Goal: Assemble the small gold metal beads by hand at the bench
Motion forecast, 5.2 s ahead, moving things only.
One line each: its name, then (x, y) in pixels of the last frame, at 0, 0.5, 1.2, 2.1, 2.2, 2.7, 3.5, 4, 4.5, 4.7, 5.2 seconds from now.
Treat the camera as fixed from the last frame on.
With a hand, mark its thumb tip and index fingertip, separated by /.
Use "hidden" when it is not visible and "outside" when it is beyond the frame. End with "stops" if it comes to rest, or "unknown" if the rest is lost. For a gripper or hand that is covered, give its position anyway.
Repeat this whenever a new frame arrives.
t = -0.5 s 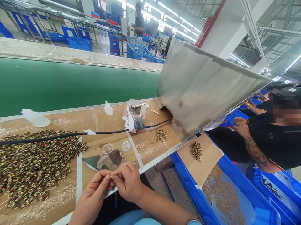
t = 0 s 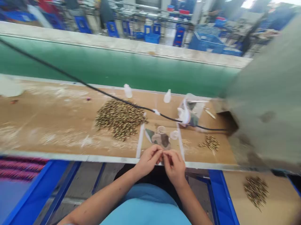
small gold metal bead: (163, 152) (163, 152) (164, 151) (164, 149) (164, 149) (166, 150) (170, 147) (170, 145) (177, 142) (180, 139) hidden
small gold metal bead: hidden hidden hidden hidden hidden hidden hidden (127, 139) (140, 142) (157, 149) (158, 151)
left hand: (164, 149)/(163, 154) (164, 150)/(162, 153) (164, 149)/(163, 152) (164, 148)/(164, 152) (164, 148)/(164, 151) (153, 152)/(155, 153) (123, 142)/(127, 140) (124, 141)/(127, 142) (139, 143)/(140, 143) (158, 148)/(158, 149) (160, 153)/(160, 151)
right hand: (165, 155)/(162, 153) (165, 154)/(163, 153) (165, 152)/(164, 152) (166, 151)/(165, 152) (166, 151)/(165, 152) (167, 152)/(167, 151) (169, 147)/(170, 149) (169, 145)/(171, 147) (177, 143)/(178, 144) (180, 138)/(181, 140) (176, 132)/(178, 135)

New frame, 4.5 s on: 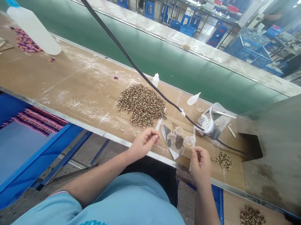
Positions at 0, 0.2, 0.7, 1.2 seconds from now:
small gold metal bead: (159, 137) (173, 149) stops
left hand: (159, 137)/(158, 137) (176, 149)/(173, 149) (177, 154)/(174, 152) (176, 153)/(175, 152)
right hand: (194, 150)/(193, 151) (198, 146)/(197, 148) (196, 139)/(196, 142) (195, 138)/(196, 141)

